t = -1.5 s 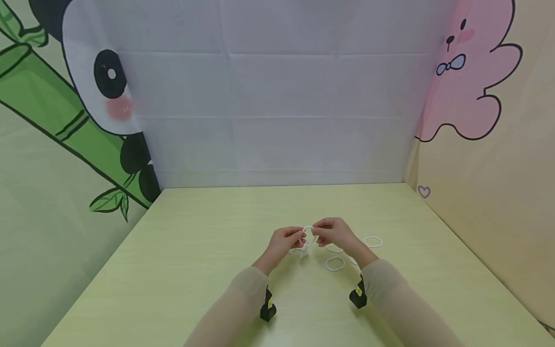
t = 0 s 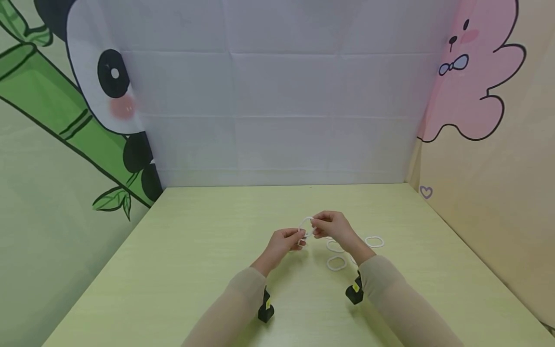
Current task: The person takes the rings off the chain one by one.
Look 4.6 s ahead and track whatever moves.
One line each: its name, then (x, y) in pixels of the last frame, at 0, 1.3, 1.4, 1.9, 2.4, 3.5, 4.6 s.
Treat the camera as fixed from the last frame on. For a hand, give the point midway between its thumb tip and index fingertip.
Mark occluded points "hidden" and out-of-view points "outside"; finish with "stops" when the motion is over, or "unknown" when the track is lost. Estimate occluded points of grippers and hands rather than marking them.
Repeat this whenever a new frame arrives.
chain of white plastic rings: (304, 232) (301, 232) (301, 232) (301, 232) (299, 230) (293, 229) (286, 230)
white plastic ring: hidden hidden hidden hidden (310, 223) (309, 221) (315, 235)
left hand: (297, 231) (293, 222) (292, 220) (289, 214) (288, 212) (281, 208) (274, 211)

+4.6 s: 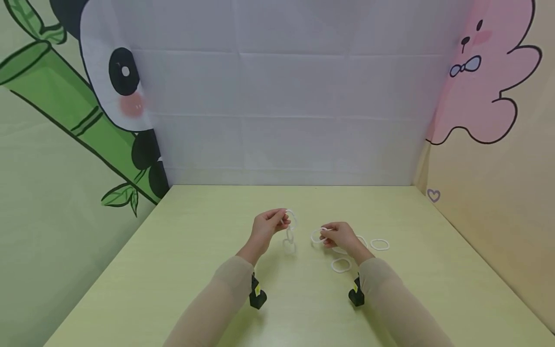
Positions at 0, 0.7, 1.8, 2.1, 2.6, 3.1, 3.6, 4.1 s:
right hand: (313, 230) (314, 235) (316, 238) (318, 238) (321, 237) (319, 225) (307, 218) (297, 220)

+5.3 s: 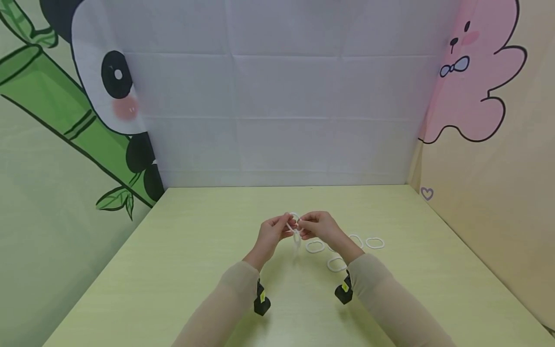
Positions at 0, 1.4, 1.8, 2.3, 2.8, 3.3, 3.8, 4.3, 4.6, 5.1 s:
chain of white plastic rings: (296, 230) (301, 226) (301, 228) (300, 230) (302, 235) stops
left hand: (284, 215) (292, 230) (290, 228) (291, 229) stops
right hand: (290, 223) (297, 214) (298, 215) (297, 221) stops

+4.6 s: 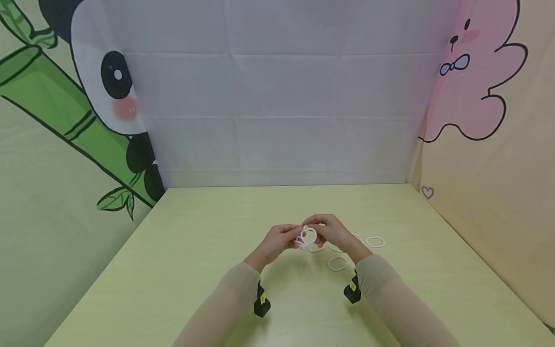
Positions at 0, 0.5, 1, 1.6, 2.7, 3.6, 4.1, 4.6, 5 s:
white plastic ring: hidden hidden hidden hidden (312, 242) (313, 259) stops
right hand: (298, 226) (300, 224) (300, 224) (301, 225) (307, 233) (306, 250) (306, 253) stops

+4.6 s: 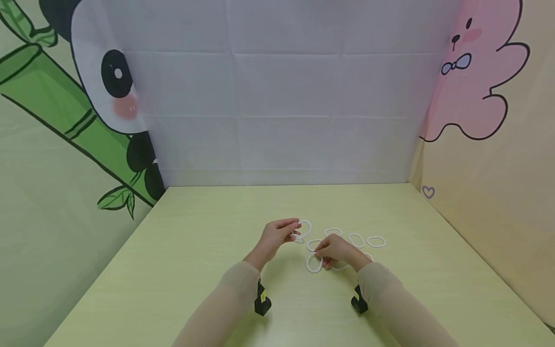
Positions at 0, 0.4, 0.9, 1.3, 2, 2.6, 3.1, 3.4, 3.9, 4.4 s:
right hand: (307, 255) (308, 255) (306, 245) (304, 229) (298, 226) (301, 222) (303, 221) (304, 223) (301, 228) (300, 228)

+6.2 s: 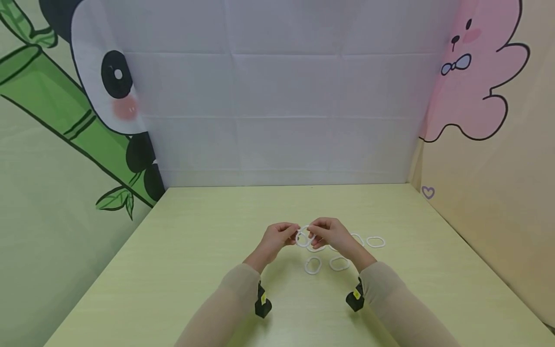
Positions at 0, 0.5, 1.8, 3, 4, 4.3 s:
chain of white plastic rings: (304, 236) (300, 237) (295, 238) (293, 241) (292, 247) (291, 248)
white plastic ring: hidden (306, 235) (341, 233) (377, 251) (383, 258) (384, 258)
left hand: (292, 227) (290, 226) (287, 227) (285, 230) (282, 235) (282, 237)
right hand: (300, 229) (301, 228) (335, 227) (371, 245) (378, 253) (378, 254)

